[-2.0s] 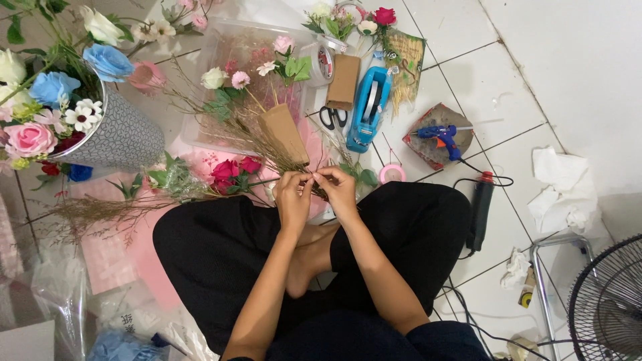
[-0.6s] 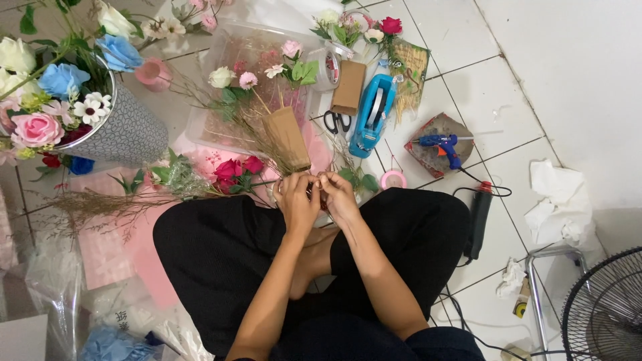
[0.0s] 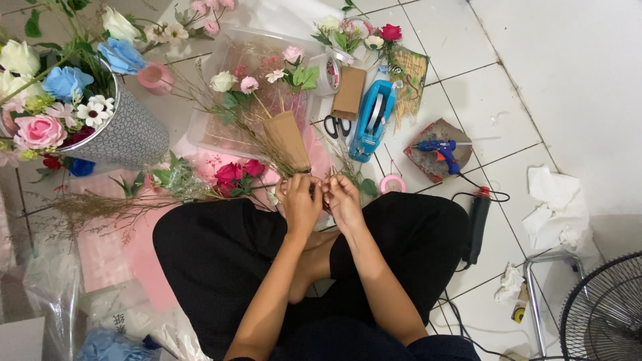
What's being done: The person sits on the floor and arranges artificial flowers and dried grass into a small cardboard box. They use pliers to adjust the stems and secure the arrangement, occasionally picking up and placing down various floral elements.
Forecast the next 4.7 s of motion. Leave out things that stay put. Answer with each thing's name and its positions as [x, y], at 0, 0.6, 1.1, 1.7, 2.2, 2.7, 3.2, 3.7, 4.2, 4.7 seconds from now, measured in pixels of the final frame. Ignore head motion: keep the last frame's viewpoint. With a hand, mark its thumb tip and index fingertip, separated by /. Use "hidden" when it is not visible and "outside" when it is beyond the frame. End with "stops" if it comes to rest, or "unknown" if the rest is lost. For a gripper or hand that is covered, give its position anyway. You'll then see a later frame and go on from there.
left hand: [319, 186]/[316, 186] [314, 194]/[313, 187] [310, 191]/[309, 189] [297, 176]/[296, 177] [304, 182]/[303, 181] [300, 188]/[301, 187] [277, 185]/[278, 185] [291, 188]/[289, 193] [288, 195]/[289, 200] [289, 200]/[290, 205]
right hand: [332, 177]/[329, 180] [324, 187]/[322, 188] [312, 198]/[308, 194] [318, 200]/[316, 203] [304, 192]/[303, 186] [302, 194]/[300, 193] [297, 189]/[297, 183] [313, 175]/[314, 172] [322, 169]/[322, 167] [310, 180]/[309, 173]

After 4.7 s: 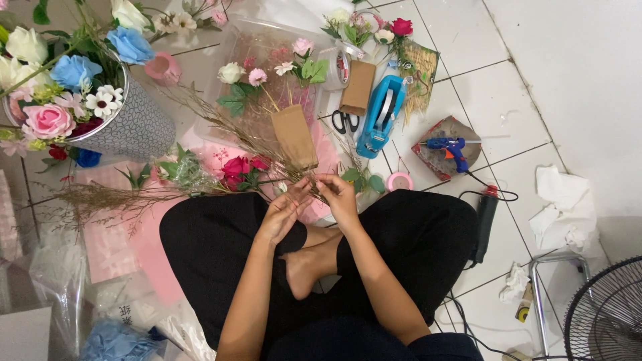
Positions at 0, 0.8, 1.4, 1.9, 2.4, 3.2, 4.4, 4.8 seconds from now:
right hand: [316, 182]/[315, 175] [322, 180]/[329, 170] [330, 176]/[320, 173] [332, 179]/[324, 171] [330, 177]/[327, 172] [327, 189]/[323, 185] [324, 195]/[327, 193] [336, 181]/[334, 181]

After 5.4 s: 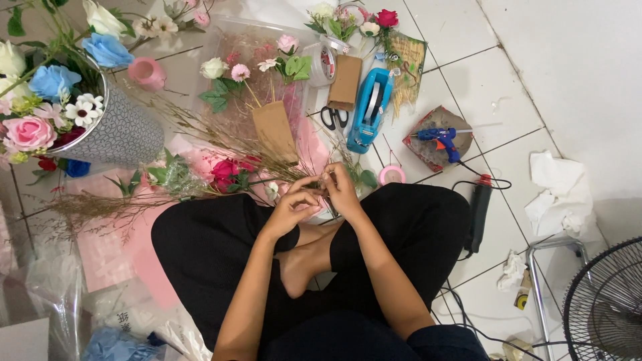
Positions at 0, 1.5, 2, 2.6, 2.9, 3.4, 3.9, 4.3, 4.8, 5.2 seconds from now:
bundle of dried grass stems: [251, 156] [248, 177] stops
left hand: [322, 210]/[321, 206] [326, 211]/[324, 208] [327, 213]/[326, 210] [326, 214]/[326, 212] [325, 214]/[326, 211] [309, 202]/[308, 200] [303, 191]/[303, 187] [309, 193]/[310, 191] stops
right hand: [327, 172]/[325, 172] [326, 177]/[324, 173] [338, 170]/[332, 161] [319, 175]/[326, 177] [319, 175]/[324, 177] [347, 164]/[347, 162] [319, 186]/[321, 183] [306, 192]/[308, 190] [310, 187]/[312, 183] [310, 185]/[311, 183]

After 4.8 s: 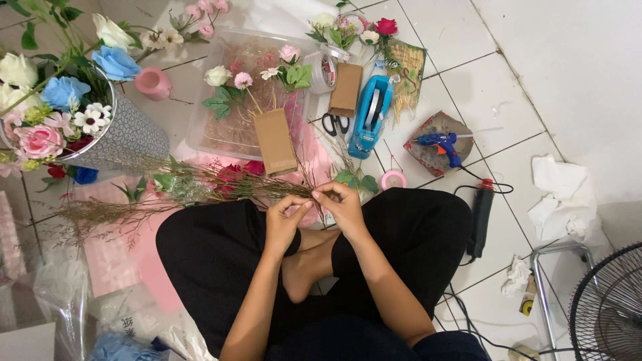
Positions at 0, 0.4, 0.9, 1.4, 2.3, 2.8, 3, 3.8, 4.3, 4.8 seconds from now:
bundle of dried grass stems: [251, 183] [251, 183] [251, 182] [251, 184] [250, 182] [264, 180] [263, 174] [274, 173] [258, 160] [264, 148]
left hand: [312, 204]/[313, 201] [313, 202]/[313, 199] [313, 202]/[312, 200] [311, 204]/[312, 201] [271, 198]/[271, 197] [285, 200]/[284, 199] [286, 196]/[286, 197] [291, 199]/[291, 198] stops
right hand: [311, 194]/[313, 190] [310, 192]/[311, 190] [307, 201]/[311, 194] [309, 200]/[311, 196] [316, 189]/[324, 176] [329, 179]/[330, 176] [333, 178]/[334, 174] [328, 180]/[331, 175] [302, 201]/[302, 177] [308, 184]/[311, 175]

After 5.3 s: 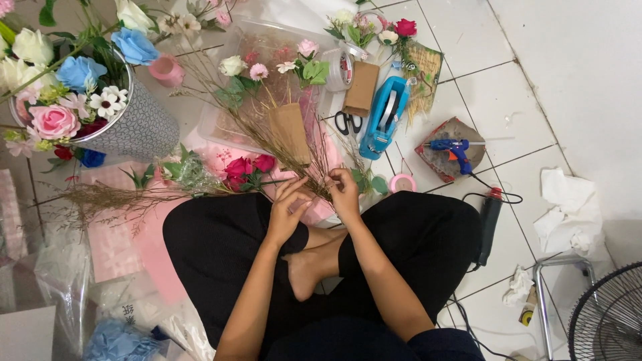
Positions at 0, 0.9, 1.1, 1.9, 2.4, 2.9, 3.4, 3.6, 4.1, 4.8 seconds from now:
right hand: [327, 177]/[330, 175] [312, 186]/[313, 175] [313, 185]/[312, 174] [315, 179]/[314, 170] [316, 177]/[317, 173] [318, 175]/[320, 171] [323, 172]/[325, 169] [320, 172]/[328, 167] [316, 178]/[312, 168] [331, 165]/[332, 163]

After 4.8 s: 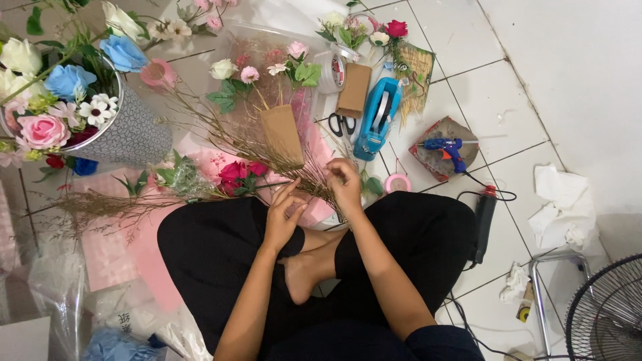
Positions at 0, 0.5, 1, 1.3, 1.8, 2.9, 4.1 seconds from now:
bundle of dried grass stems: [265, 155] [267, 159] [265, 154] [265, 154] [266, 154] [266, 159] [262, 170]
left hand: [306, 206]/[305, 204] [299, 199]/[299, 200] [315, 187]/[314, 188] [315, 190]/[313, 190] [314, 191]/[312, 192] [315, 193]/[314, 193] [298, 193]/[295, 192]
right hand: [325, 167]/[326, 165] [333, 168]/[333, 165] [330, 172]/[333, 169] [326, 182]/[329, 178] [328, 195]/[329, 193] [325, 177]/[330, 181] [360, 179]/[363, 174]

